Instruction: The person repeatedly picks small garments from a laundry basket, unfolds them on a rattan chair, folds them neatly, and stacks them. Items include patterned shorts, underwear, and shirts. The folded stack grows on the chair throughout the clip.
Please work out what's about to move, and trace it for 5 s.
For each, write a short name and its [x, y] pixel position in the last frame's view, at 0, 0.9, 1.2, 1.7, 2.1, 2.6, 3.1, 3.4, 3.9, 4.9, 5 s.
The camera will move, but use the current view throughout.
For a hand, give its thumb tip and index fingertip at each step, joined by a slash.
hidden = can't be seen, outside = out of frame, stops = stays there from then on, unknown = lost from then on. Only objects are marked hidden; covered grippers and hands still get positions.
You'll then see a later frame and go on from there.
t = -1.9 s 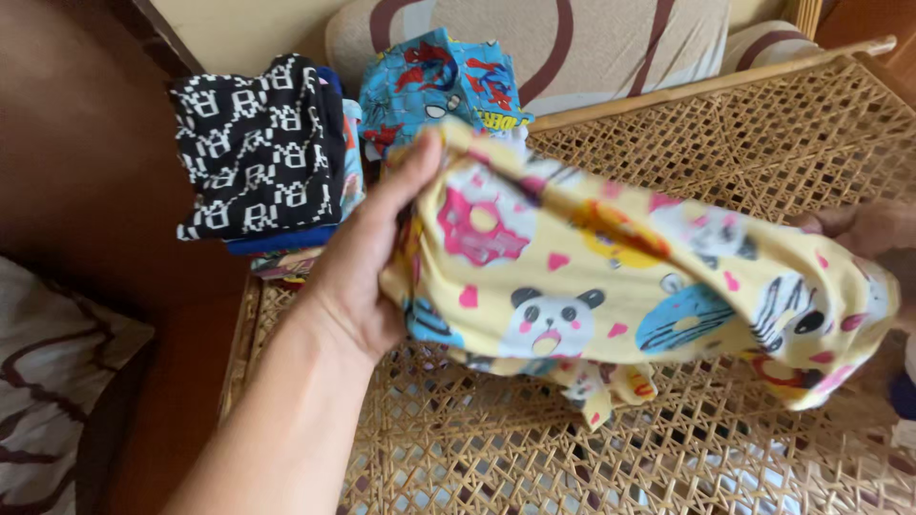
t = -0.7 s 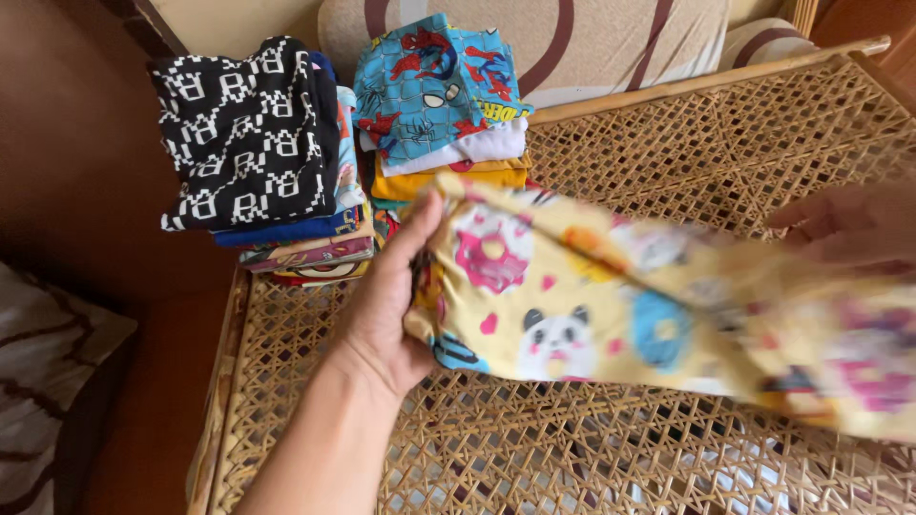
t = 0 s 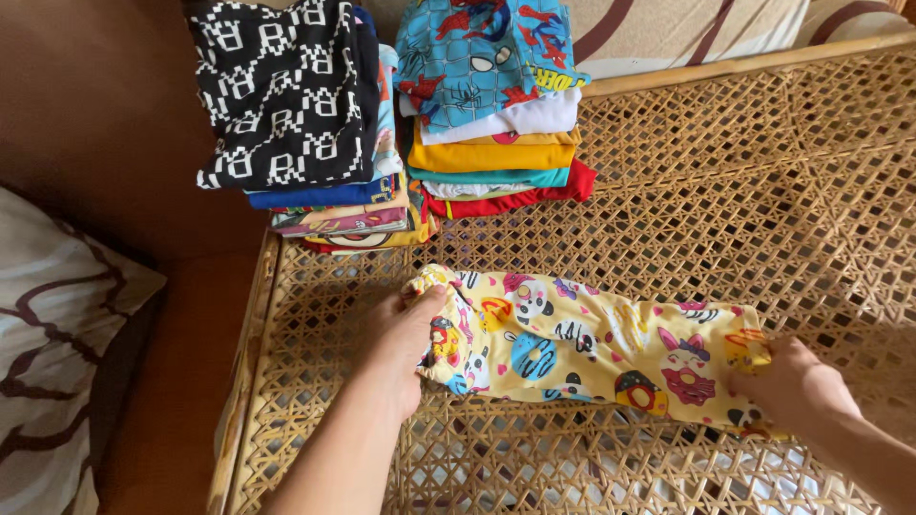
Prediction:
yellow panda and donut print pants: [587, 348] [628, 349] [580, 356] [652, 354] [635, 344] [626, 336] [496, 329] [383, 325] [289, 276] [315, 286] [315, 286]
left hand: [441, 291]/[444, 294] [493, 315]/[488, 319] [509, 317]/[505, 324] [627, 300]/[615, 295] [576, 378]/[563, 360] [621, 392]/[589, 305] [436, 302]/[489, 301] [372, 313]/[362, 298] [372, 293]/[349, 247] [490, 283]/[472, 239] [548, 265]/[531, 218]
right hand: [724, 377]/[755, 378] [785, 322]/[790, 293] [623, 349]/[610, 308] [680, 325]/[672, 321] [675, 327]/[666, 306] [639, 314]/[644, 312] [568, 282]/[551, 292] [441, 295]/[433, 291] [367, 339]/[362, 273] [564, 306]/[585, 247] [605, 298]/[633, 240]

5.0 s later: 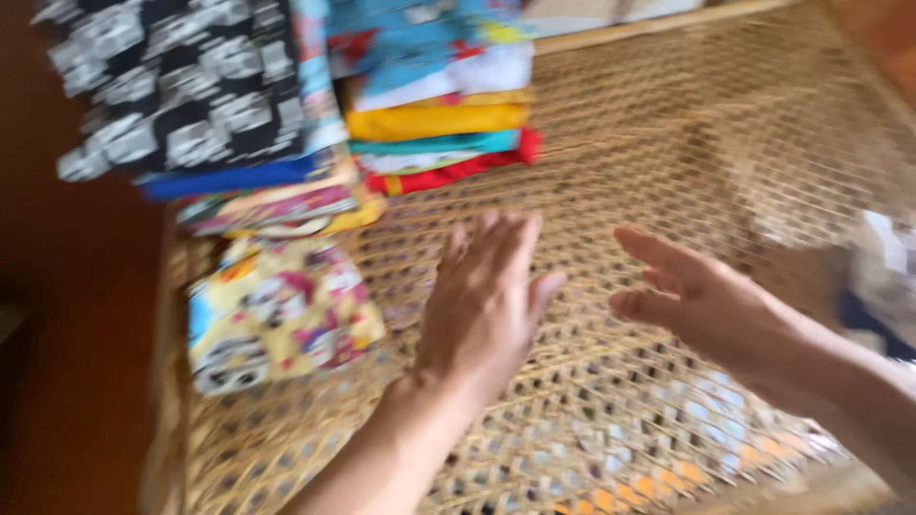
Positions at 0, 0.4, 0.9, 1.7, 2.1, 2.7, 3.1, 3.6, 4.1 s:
left hand: [558, 269]/[532, 218] outside outside outside outside unknown
right hand: [614, 299]/[625, 234] outside outside outside outside outside unknown

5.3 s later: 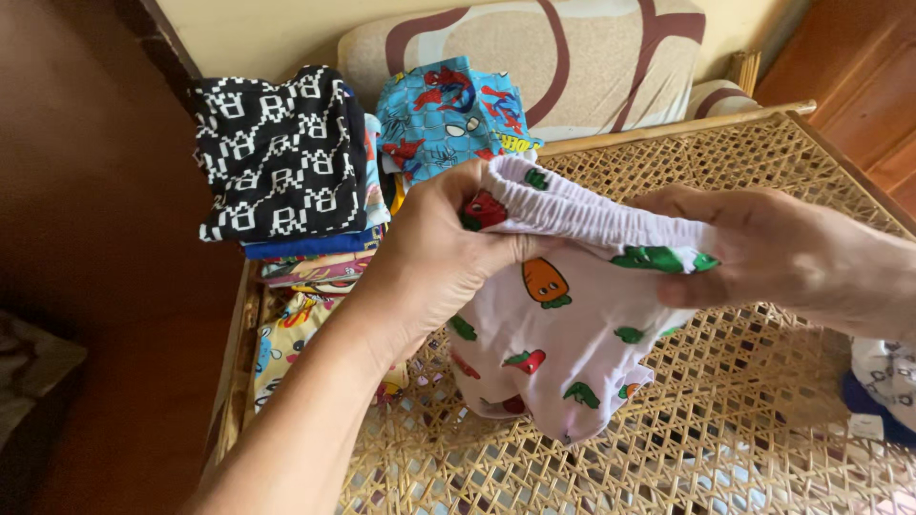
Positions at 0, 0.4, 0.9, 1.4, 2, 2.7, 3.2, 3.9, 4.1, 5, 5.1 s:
white vegetable print pants: [558, 300] [564, 317] [631, 290] [659, 141] [597, 404] [592, 376] [579, 396] [570, 377] [578, 383] [585, 386] [587, 384]
left hand: [558, 243]/[551, 202] [504, 225]/[487, 229] [695, 202]/[662, 171] [539, 26]/[507, 12] [474, 457]/[452, 440] [475, 375]/[452, 324] [433, 369]/[450, 325] [492, 408]/[484, 349] [498, 454]/[487, 366] [497, 454]/[486, 373] [511, 471]/[480, 417]
right hand: [668, 300]/[629, 218] [714, 257]/[686, 245] [644, 343]/[620, 303] [757, 245]/[757, 245] [691, 418]/[682, 415] [696, 285]/[687, 279] [669, 316]/[674, 295] [694, 346]/[704, 327] [698, 335]/[708, 316] [722, 335]/[722, 318] [752, 418]/[730, 393]

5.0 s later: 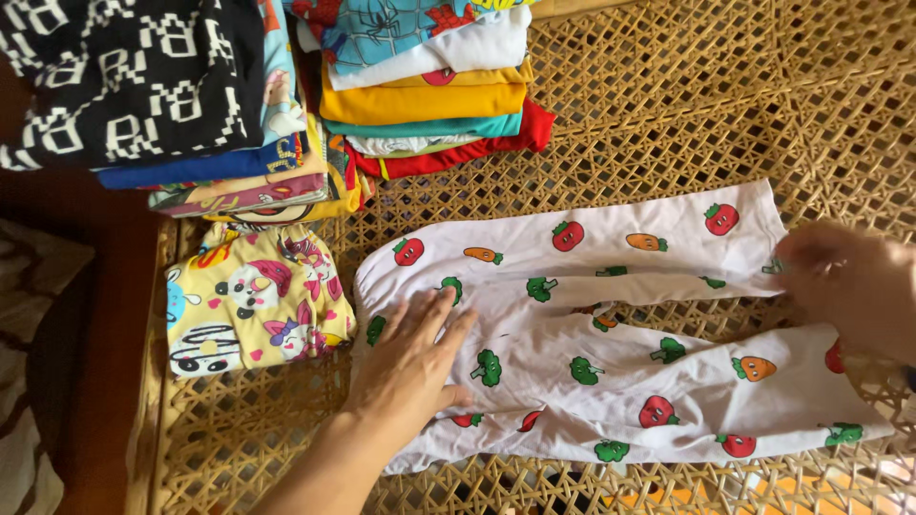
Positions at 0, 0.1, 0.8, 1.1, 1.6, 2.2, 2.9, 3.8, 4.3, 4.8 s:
white vegetable print pants: [587, 336] [590, 335] [597, 372] [596, 359] [570, 304] [577, 292] [612, 292] [602, 294] [576, 299] [575, 290]
left hand: [473, 397]/[471, 309] [484, 418]/[460, 355] [418, 481]/[432, 454] [411, 440]/[418, 419] [383, 292]/[367, 258] [472, 339]/[459, 277] [487, 285]/[450, 266] [503, 285]/[479, 281] [543, 238]/[537, 242] [663, 399]/[612, 261]
right hand: [781, 289]/[789, 267] [790, 390]/[772, 357] [813, 449]/[794, 402] [824, 421]/[801, 367] [780, 227]/[800, 181] [772, 282]/[810, 276] [704, 269]/[734, 207] [586, 336]/[571, 291] [700, 265]/[683, 254] [632, 287]/[646, 266]

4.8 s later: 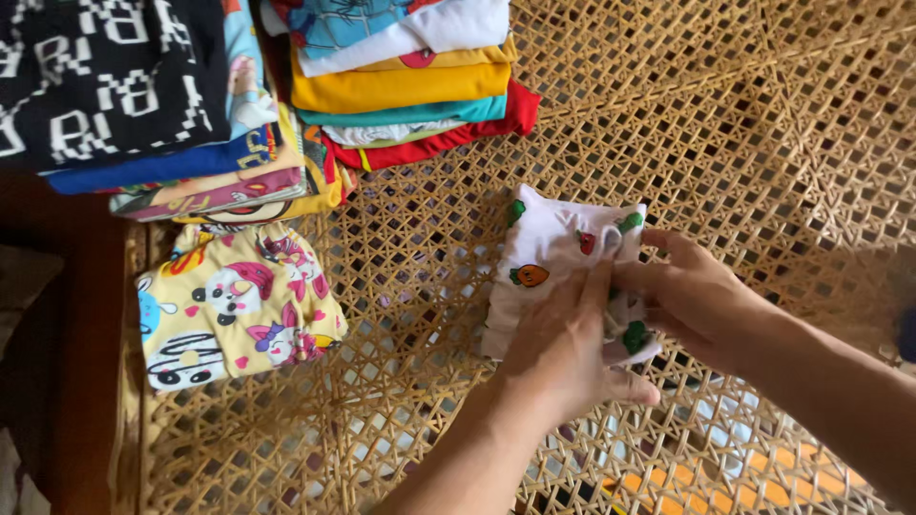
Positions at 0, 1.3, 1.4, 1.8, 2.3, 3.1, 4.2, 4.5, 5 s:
white vegetable print pants: [565, 272] [216, 244] [207, 228] [217, 227] [218, 246] stops
left hand: [658, 380]/[601, 240] [144, 201]/[98, 168] [179, 218]/[144, 175] [227, 255]/[186, 186] [354, 226]/[321, 161] outside outside outside outside
right hand: [618, 267]/[628, 245] [268, 275]/[256, 176] [251, 297]/[221, 202] [267, 320]/[235, 237] [435, 240]/[467, 169] outside outside outside outside

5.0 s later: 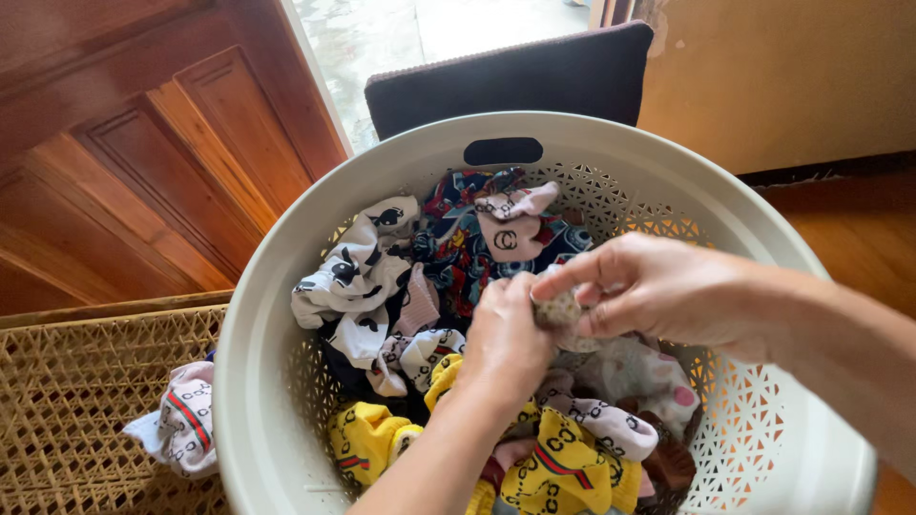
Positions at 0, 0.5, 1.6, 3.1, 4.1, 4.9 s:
beige spotted shorts: [563, 312] [576, 329] outside outside outside outside
left hand: [560, 325]/[540, 285] [417, 121]/[468, 150] outside outside outside outside
right hand: [585, 338]/[551, 298] [580, 290]/[540, 287] outside outside outside outside

